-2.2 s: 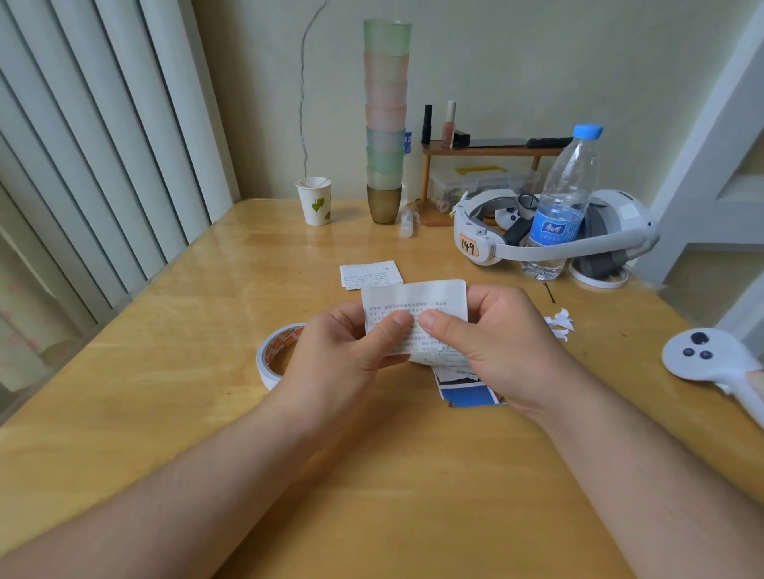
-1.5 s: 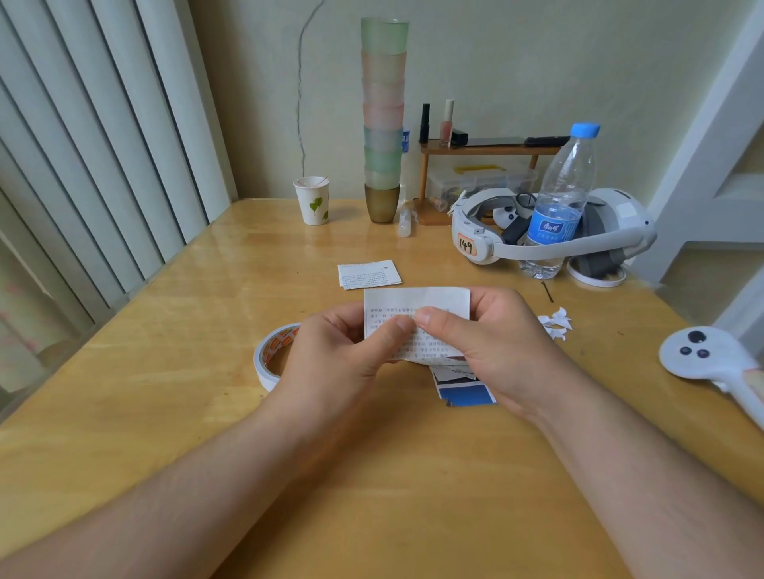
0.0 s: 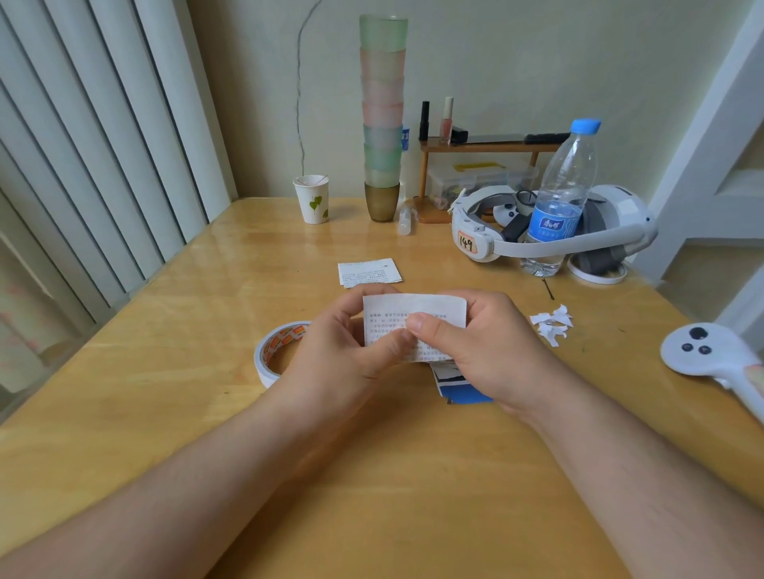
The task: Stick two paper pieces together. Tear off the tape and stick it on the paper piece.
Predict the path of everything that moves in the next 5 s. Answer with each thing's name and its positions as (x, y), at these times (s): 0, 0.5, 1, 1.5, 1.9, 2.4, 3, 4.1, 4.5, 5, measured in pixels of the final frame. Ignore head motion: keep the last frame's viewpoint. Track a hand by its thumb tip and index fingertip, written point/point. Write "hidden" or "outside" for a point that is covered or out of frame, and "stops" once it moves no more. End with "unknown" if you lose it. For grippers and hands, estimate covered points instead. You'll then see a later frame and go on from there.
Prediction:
white printed paper slip: (414, 327) (424, 330) (416, 318) (403, 313) (407, 286) (402, 267) (352, 244) (376, 274) stops
roll of white double-sided tape: (285, 355) (285, 355) (285, 355) (285, 355) (285, 355) (285, 355) (285, 355) (285, 355) (325, 363) (389, 332)
left hand: (418, 333)/(401, 306) (425, 337)/(394, 303) (410, 331)/(419, 311) (388, 303)/(400, 295) (383, 309)/(403, 290) (368, 291)/(373, 281) (324, 277)/(328, 258) (391, 339)/(415, 323) (353, 403)/(361, 360) (402, 358)/(392, 302)
right hand: (411, 319)/(405, 308) (414, 314)/(416, 320) (421, 319)/(407, 309) (417, 302)/(408, 297) (435, 292)/(427, 293) (437, 288)/(445, 274) (390, 262)/(390, 251) (465, 310)/(453, 313) (464, 324)/(454, 329) (424, 319)/(409, 290)

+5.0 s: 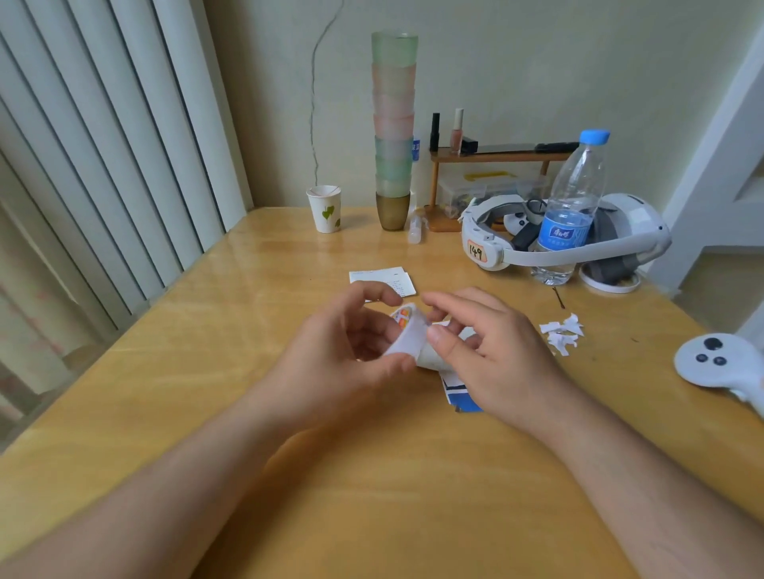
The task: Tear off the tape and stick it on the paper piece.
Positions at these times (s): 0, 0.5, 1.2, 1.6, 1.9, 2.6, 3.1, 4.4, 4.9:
roll of white double-sided tape: (396, 339) (396, 339) (390, 350) (384, 349) (382, 348) (385, 351) (385, 348) hidden (301, 363)
small piece of tape: hidden hidden hidden hidden hidden hidden hidden (396, 304) (411, 313)
left hand: (410, 365)/(401, 310) (409, 357)/(411, 313) (405, 349)/(408, 327) (401, 340)/(401, 341) (398, 336)/(400, 339) (411, 334)/(403, 346) (390, 300)/(387, 312) (391, 300)/(400, 310) (384, 317)/(420, 317)
right hand: (432, 327)/(418, 298) (433, 331)/(424, 324) (411, 347)/(412, 347) (418, 334)/(416, 337) (413, 339)/(411, 318) (422, 331)/(416, 338) (419, 333)/(417, 338) (435, 330)/(401, 297) (427, 311)/(414, 299)

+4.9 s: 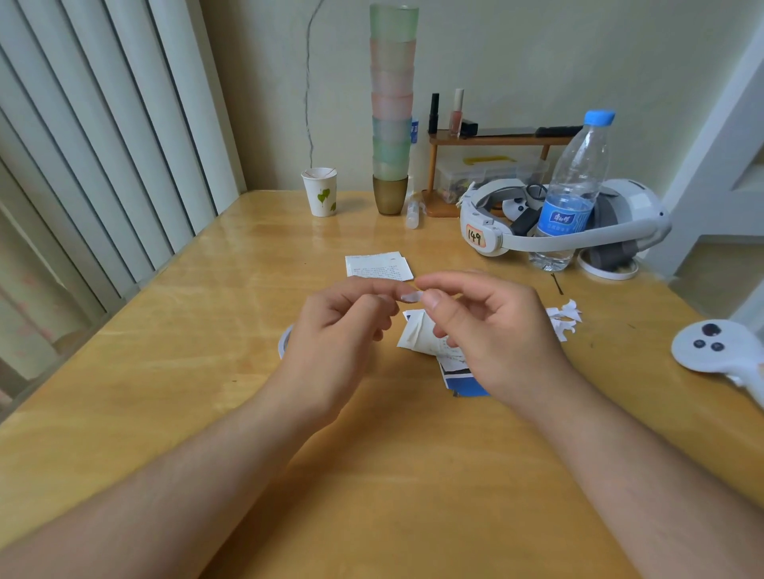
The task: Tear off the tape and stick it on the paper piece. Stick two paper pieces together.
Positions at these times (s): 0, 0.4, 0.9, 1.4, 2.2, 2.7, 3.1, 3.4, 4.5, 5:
small piece of tape: (411, 296) (421, 302) (441, 304) (438, 294) (444, 281) (445, 278) (443, 278) (428, 286) (435, 303) (438, 304)
white printed paper slip: (439, 339) (439, 339) (439, 339) (439, 339) (439, 339) (439, 339) (439, 339) (439, 339) (439, 339) (477, 339)
left hand: (383, 300)/(420, 299) (381, 293)/(433, 301) (390, 285)/(446, 303) (387, 283)/(454, 292) (394, 293)/(455, 285) (386, 283)/(449, 284) (377, 272)/(440, 287) (374, 274)/(438, 295) (386, 279)/(442, 309) (389, 280)/(446, 310)
right hand: (427, 293)/(413, 282) (427, 296)/(417, 290) (411, 324)/(429, 291) (448, 298)/(445, 294) (454, 287)/(453, 294) (457, 284)/(456, 291) (462, 279)/(459, 284) (493, 269)/(492, 279) (578, 296)/(553, 289) (476, 335)/(480, 312)

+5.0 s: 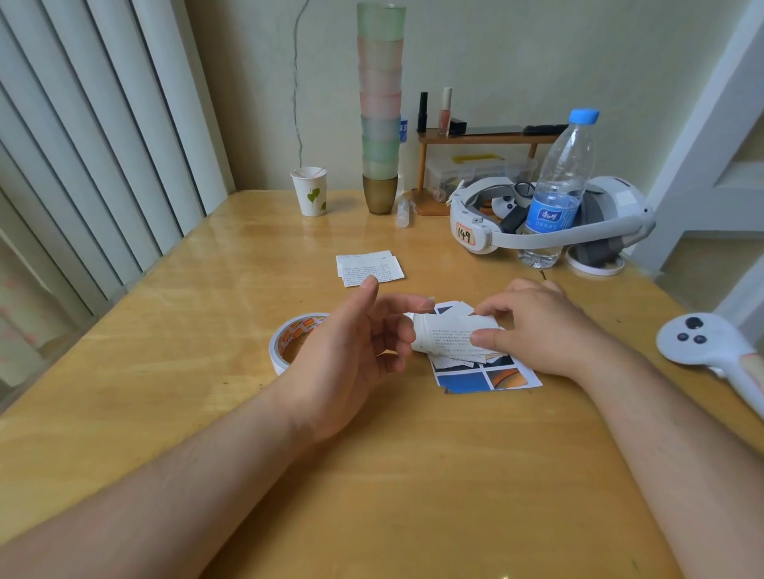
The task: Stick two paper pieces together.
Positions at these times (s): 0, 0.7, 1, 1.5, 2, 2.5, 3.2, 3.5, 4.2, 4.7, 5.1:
small piece of tape: (427, 302) (423, 297) (420, 288) hidden hidden hidden hidden hidden hidden hidden hidden
white printed paper slip: (463, 335) (466, 299) (449, 317) (433, 300) (440, 316) (449, 320) (451, 322) (459, 316) (463, 304) (464, 303) (472, 285)
left hand: (378, 279)/(436, 308) (371, 278)/(429, 306) (407, 298)/(425, 291) (403, 321)/(408, 282) (417, 342)/(426, 308) (434, 353)/(428, 305) (433, 350)/(429, 307) (427, 340)/(426, 297) (417, 363)/(428, 280) (412, 366)/(431, 283) (424, 376)/(431, 263)
right hand: (466, 333)/(470, 309) (484, 300)/(477, 308) (461, 317)/(460, 317) (442, 294)/(431, 289) (446, 301)/(430, 313) (449, 302)/(432, 312) (448, 323)/(443, 319) (453, 306)/(439, 304) (458, 281)/(439, 285) (446, 294)/(443, 290) (446, 280)/(430, 274)

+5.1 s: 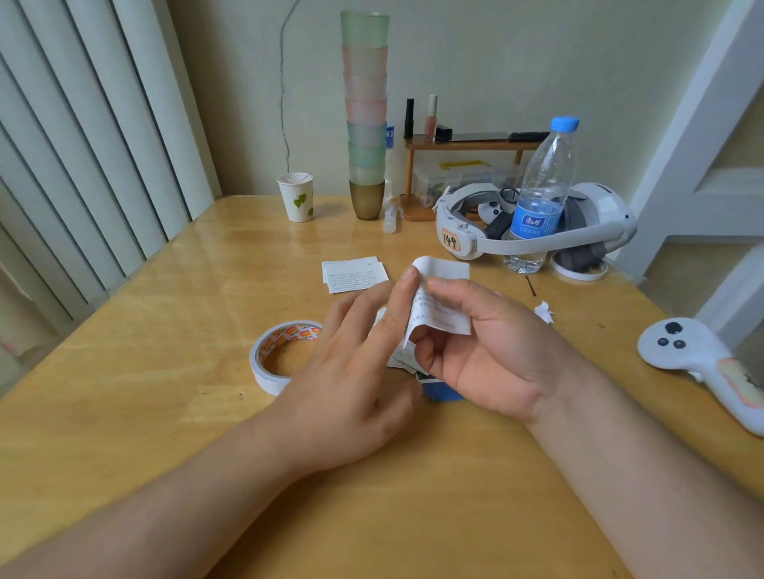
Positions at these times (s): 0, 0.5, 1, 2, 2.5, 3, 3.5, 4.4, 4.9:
white printed paper slip: (431, 298) (421, 296) (412, 316) (370, 299) (358, 298) (353, 313) (393, 277) (402, 321) (401, 320)
printed paper slip with blue picture corner: (410, 355) (410, 355) (408, 350) (406, 343) (450, 303) (412, 307) (391, 314) (399, 322) (397, 322)
left hand: (406, 384)/(411, 271) (417, 389)/(370, 256) (378, 314)/(396, 321) (346, 294)/(337, 260) (334, 304)/(342, 264) (350, 326)/(380, 301) (368, 302)/(390, 298) (374, 319)/(375, 284) (376, 321)/(375, 291)
right hand: (425, 288)/(410, 281) (427, 292)/(404, 286) (414, 313)/(401, 305) (421, 358)/(440, 328) (471, 308)/(463, 303) (443, 302)/(445, 286) (420, 300)/(428, 302) (429, 301)/(429, 308) (425, 301)/(437, 304)

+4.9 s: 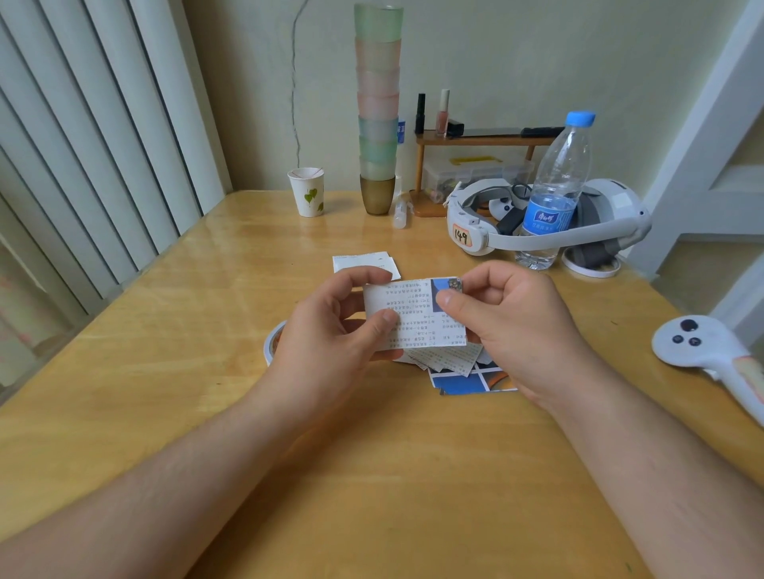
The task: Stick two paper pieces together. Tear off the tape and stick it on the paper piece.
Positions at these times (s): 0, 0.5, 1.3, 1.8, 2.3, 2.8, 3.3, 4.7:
white printed paper slip: (414, 314) (415, 314) (423, 318) (422, 315) (416, 321) (426, 333) (419, 324) (367, 260)
printed paper slip with blue picture corner: (414, 314) (415, 314) (423, 318) (422, 315) (416, 321) (426, 333) (419, 324) (367, 260)
left hand: (390, 314)/(389, 285) (390, 317)/(385, 276) (396, 320)/(389, 273) (407, 315)/(422, 305) (398, 308)/(411, 310) (415, 325)/(422, 324) (407, 313)/(420, 313) (333, 275)/(340, 281)
right hand: (438, 295)/(450, 298) (439, 295)/(452, 269) (421, 316)/(414, 301) (420, 316)/(407, 299) (417, 317)/(401, 308) (420, 321)/(419, 332) (420, 319)/(408, 312) (394, 258)/(398, 253)

